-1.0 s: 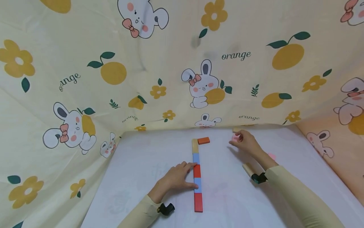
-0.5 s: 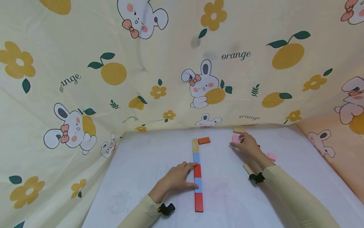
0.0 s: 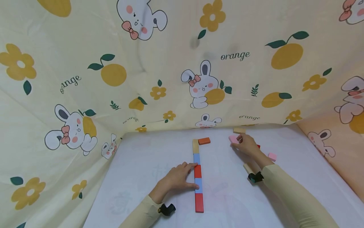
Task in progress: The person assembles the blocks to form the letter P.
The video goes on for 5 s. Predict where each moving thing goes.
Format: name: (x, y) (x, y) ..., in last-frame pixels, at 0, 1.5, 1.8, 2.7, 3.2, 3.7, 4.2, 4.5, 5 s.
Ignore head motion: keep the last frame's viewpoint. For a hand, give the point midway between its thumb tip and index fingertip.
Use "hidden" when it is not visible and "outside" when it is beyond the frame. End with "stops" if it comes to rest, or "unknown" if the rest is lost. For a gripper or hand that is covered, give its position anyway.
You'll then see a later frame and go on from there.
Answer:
long pink block: (234, 140) (217, 141) stops
right hand: (237, 143) (222, 142) (221, 142) (221, 142) (230, 135) (241, 131) (243, 132) (242, 133) (241, 134)

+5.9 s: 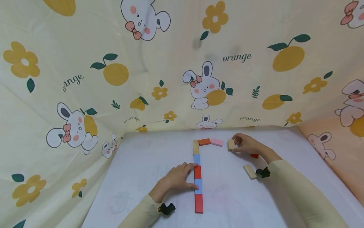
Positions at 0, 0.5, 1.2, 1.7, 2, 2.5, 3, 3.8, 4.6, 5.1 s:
plain wooden block: (231, 145) (227, 151) stops
right hand: (235, 145) (232, 151) (230, 151) (230, 150) (231, 150) (231, 150) (230, 150) (243, 145) (268, 155) (274, 159)

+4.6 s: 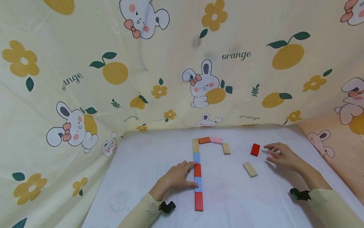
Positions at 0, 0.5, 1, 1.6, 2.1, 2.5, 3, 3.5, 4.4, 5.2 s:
small pink block: (274, 155) (272, 156) (272, 156) (263, 153) (251, 152) (240, 154) (224, 158) (212, 160) (204, 161) (204, 161)
right hand: (268, 153) (274, 157) (274, 157) (265, 154) (254, 153) (243, 155) (227, 159) (215, 161) (207, 162) (207, 162)

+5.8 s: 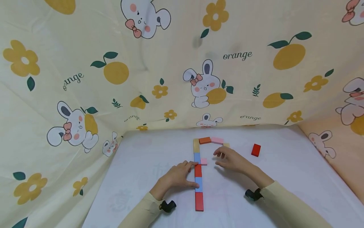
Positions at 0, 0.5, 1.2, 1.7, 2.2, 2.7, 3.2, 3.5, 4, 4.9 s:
plain wooden block: hidden hidden (250, 169) (250, 169) (250, 168) (240, 165) (229, 163) (223, 162) (217, 162) (212, 161)
right hand: (218, 160) (237, 162) (252, 169) (252, 171) (252, 170) (243, 166) (232, 163) (226, 162) (220, 162) (215, 162)

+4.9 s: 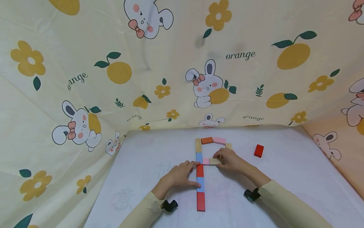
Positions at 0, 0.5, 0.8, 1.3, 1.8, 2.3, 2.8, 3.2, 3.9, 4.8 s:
red block: (259, 151) (259, 151) (259, 151) (259, 151) (259, 151) (259, 151) (259, 150) (259, 150) (259, 151) (245, 155)
right hand: (218, 162) (217, 162) (217, 162) (218, 160) (236, 155) (253, 151) (261, 151) (264, 152) (264, 153) (250, 158)

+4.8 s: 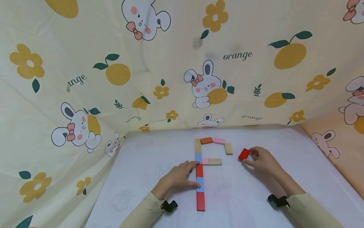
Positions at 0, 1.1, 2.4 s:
red block: (244, 155) (229, 161) (228, 159)
right hand: (249, 158) (235, 163) (233, 163)

